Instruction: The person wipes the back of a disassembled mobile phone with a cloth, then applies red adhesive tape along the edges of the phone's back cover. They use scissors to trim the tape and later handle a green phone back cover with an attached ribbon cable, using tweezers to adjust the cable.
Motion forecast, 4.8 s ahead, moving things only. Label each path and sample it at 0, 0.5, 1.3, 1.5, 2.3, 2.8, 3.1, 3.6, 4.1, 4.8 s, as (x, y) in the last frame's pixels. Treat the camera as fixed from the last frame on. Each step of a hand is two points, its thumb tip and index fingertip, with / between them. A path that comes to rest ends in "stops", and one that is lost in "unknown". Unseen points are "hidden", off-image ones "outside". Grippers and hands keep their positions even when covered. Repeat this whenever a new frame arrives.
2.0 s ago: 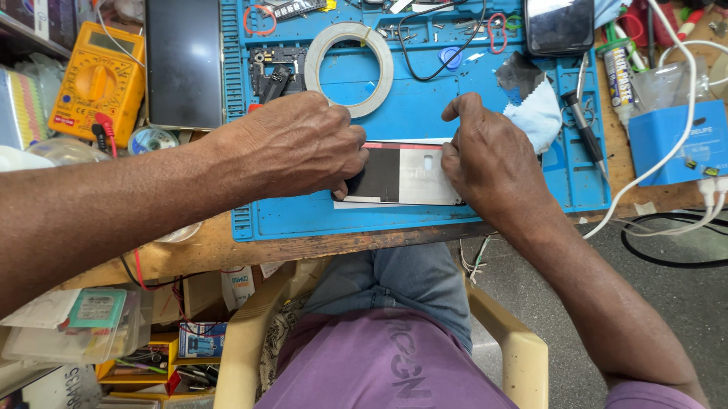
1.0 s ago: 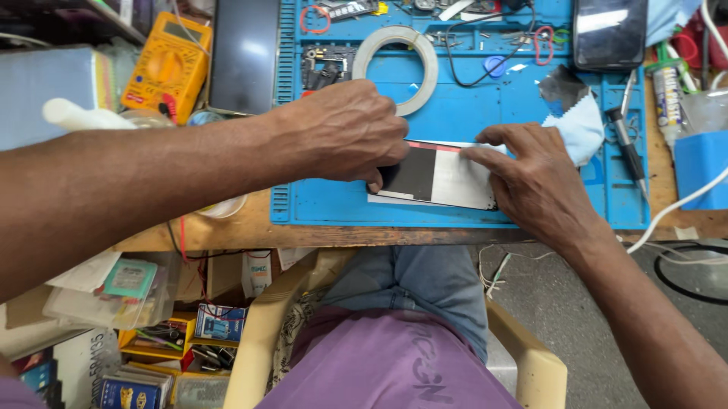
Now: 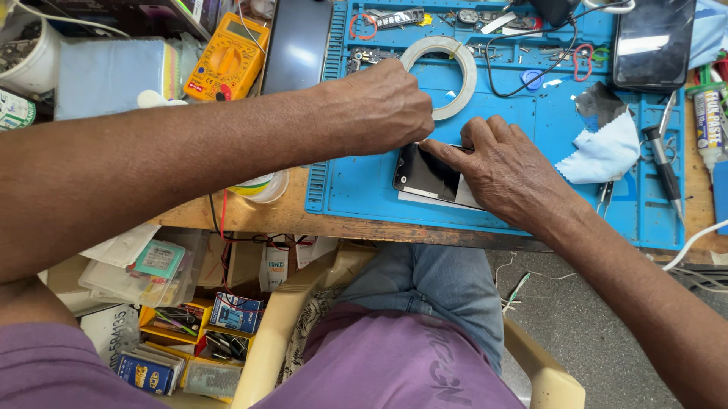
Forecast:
black and silver phone frame: (455, 176) (456, 172) (458, 174) (458, 173) (480, 174) (496, 169) stops
small steel scissors: (664, 123) (664, 123) (664, 123) (664, 123) (664, 123) (722, 106) outside (589, 278) (487, 389) (485, 203)
left hand: (402, 127)/(389, 123) (397, 122)/(392, 122) (395, 116)/(415, 127) (389, 115)/(412, 129) (373, 143)/(407, 147) (406, 153)/(405, 150) (406, 152)/(425, 147) (397, 151)/(413, 153) (413, 146)/(423, 152) (433, 134)/(429, 134)
right hand: (475, 161)/(421, 140) (474, 158)/(421, 137) (477, 160)/(428, 139) (475, 155)/(422, 138) (491, 204)/(469, 138) (628, 119)/(656, 74) (714, 107)/outside (480, 390)/(478, 376) (493, 407)/(476, 393) (491, 248)/(500, 212)

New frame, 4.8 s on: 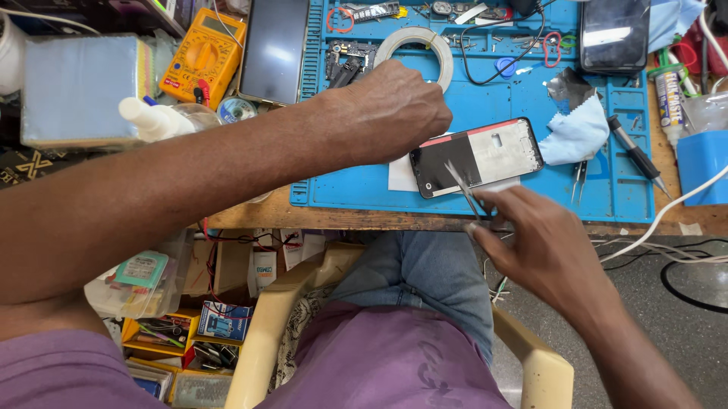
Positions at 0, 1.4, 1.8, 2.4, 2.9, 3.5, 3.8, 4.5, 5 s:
black and silver phone frame: (475, 157) (473, 154) (471, 152) (462, 153) (462, 153) (462, 153) (462, 153) (453, 155) (454, 157)
red adhesive tape roll: hidden hidden hidden hidden (365, 123) (374, 155) (400, 160) (420, 233) (413, 234)
small steel scissors: (466, 191) (439, 167) (438, 165) (445, 146) (432, 162) (552, 127) (533, 131) (502, 166) (511, 160)
left hand: (412, 126)/(409, 126) (427, 126)/(426, 123) (433, 122)/(432, 121) (413, 96)/(409, 91) (358, 98)/(381, 92) (388, 134)/(403, 108) (394, 149)/(413, 122) (434, 222)/(447, 211) (437, 217)/(449, 211)
right hand: (474, 235)/(481, 200) (439, 192)/(455, 162) (442, 191)/(462, 170) (447, 182)/(452, 137) (434, 190)/(439, 139) (536, 156)/(547, 111) (521, 164)/(535, 120) (513, 192)/(501, 166) (523, 190)/(511, 163)

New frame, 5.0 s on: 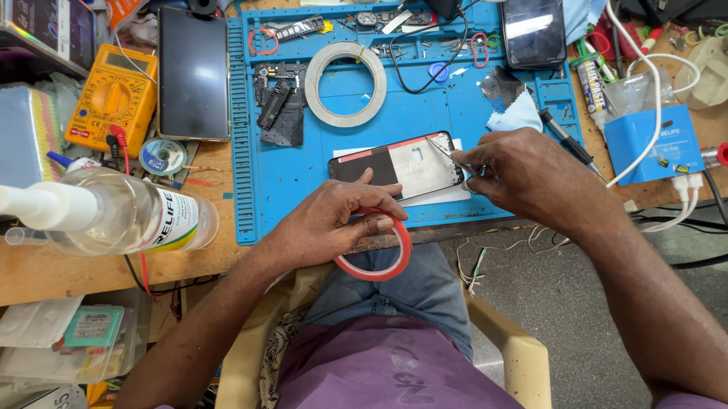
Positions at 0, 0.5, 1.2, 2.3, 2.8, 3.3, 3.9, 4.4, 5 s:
red adhesive tape roll: (372, 247) (371, 242) (378, 191) (384, 166) hidden hidden (284, 216) (272, 258) (323, 227)
small steel scissors: (455, 159) (468, 155) (506, 141) (501, 134) stops
left hand: (393, 227)/(403, 218) (387, 219)/(402, 214) (372, 175)/(385, 161) (377, 175)/(385, 162) (370, 201)/(375, 191) (339, 200)/(347, 179) (292, 219)/(269, 212) (273, 282)/(289, 255) (327, 237)/(316, 229)
right hand: (472, 185)/(457, 160) (480, 182)/(476, 162) (508, 165)/(509, 120) (422, 175)/(429, 157) (426, 174)/(421, 175) (450, 181)/(422, 165) (505, 169)/(493, 127) (465, 213)/(480, 175) (363, 244)/(359, 205)

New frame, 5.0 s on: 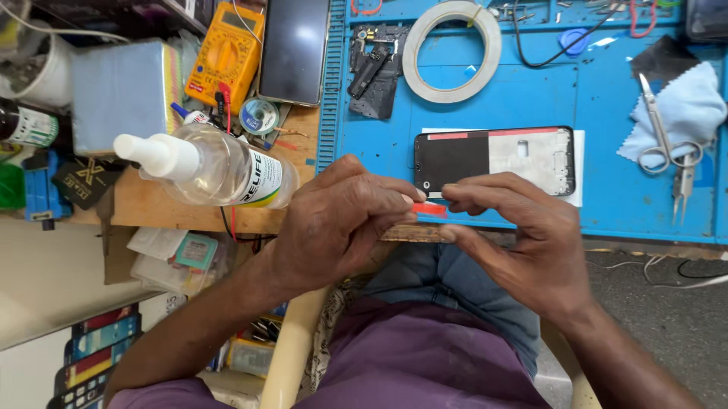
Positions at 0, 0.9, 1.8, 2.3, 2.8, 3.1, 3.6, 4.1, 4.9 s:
red adhesive tape roll: (409, 209) (421, 191) hidden hidden hidden hidden hidden hidden hidden
left hand: (411, 219)/(402, 210) (403, 212)/(420, 199) (429, 191)/(425, 187) (436, 180)/(421, 182) (427, 189)/(415, 189) (424, 192)/(414, 190) (410, 192)/(405, 191) (428, 190)/(414, 191) (426, 194)/(416, 191)
right hand: (446, 232)/(450, 189) (480, 202)/(472, 187) (558, 186)/(576, 183) (555, 188)/(571, 181) (557, 188)/(575, 182) (556, 189)/(573, 182) (562, 188)/(580, 186) stops

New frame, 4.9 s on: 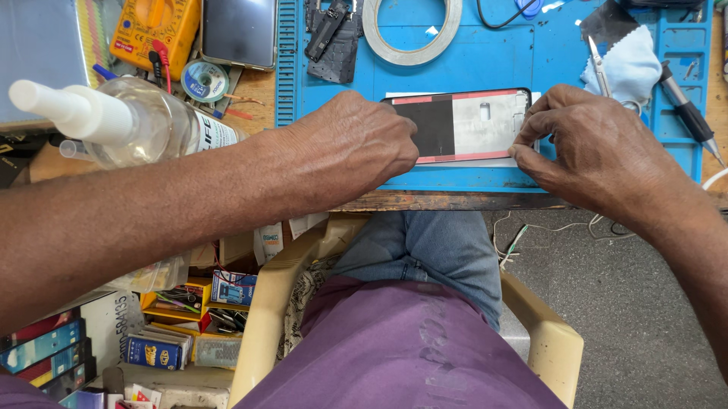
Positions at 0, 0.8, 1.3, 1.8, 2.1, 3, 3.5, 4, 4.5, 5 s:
left hand: (389, 164)/(379, 161) (363, 166)/(371, 164) (375, 165)/(377, 163) (373, 170)/(373, 166) (376, 168)/(374, 164) (375, 166)/(373, 166) (375, 164)/(371, 166) (370, 164)/(370, 164) (376, 163)/(372, 165) (368, 164)/(370, 164)

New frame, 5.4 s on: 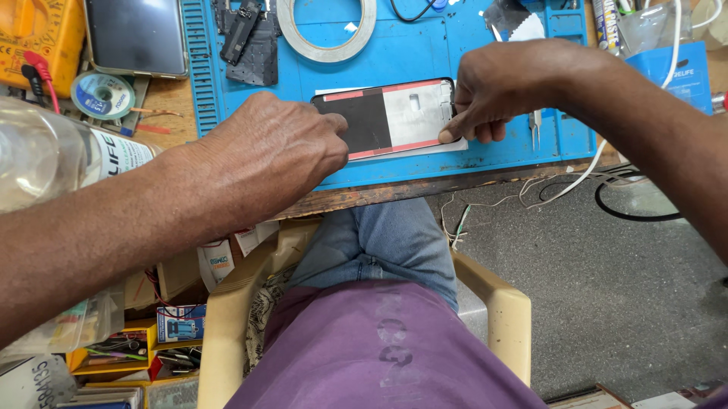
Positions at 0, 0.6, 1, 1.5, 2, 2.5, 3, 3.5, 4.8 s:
black and silver phone frame: (384, 119) (389, 116) (395, 113) (388, 113) (384, 114) (381, 97) stops
small steel scissors: (498, 36) (498, 36) (498, 36) (498, 36) (498, 36) (498, 36) (498, 36) (510, 74) (526, 128)
left hand: (304, 167)/(306, 167) (324, 152)/(320, 152) (329, 142)/(315, 145) (312, 135)/(316, 134) (297, 138)/(306, 140) (325, 143)/(343, 139) (308, 141)/(331, 134) (319, 129)/(340, 127) (329, 115)/(330, 123)
right hand: (443, 141)/(476, 140) (451, 127)/(466, 114) (386, 142)/(421, 126) (358, 153)/(395, 134) (347, 152)/(384, 129) (458, 96)/(441, 62) (526, 106)/(544, 74) (518, 87)/(506, 52) (527, 157)/(514, 98)

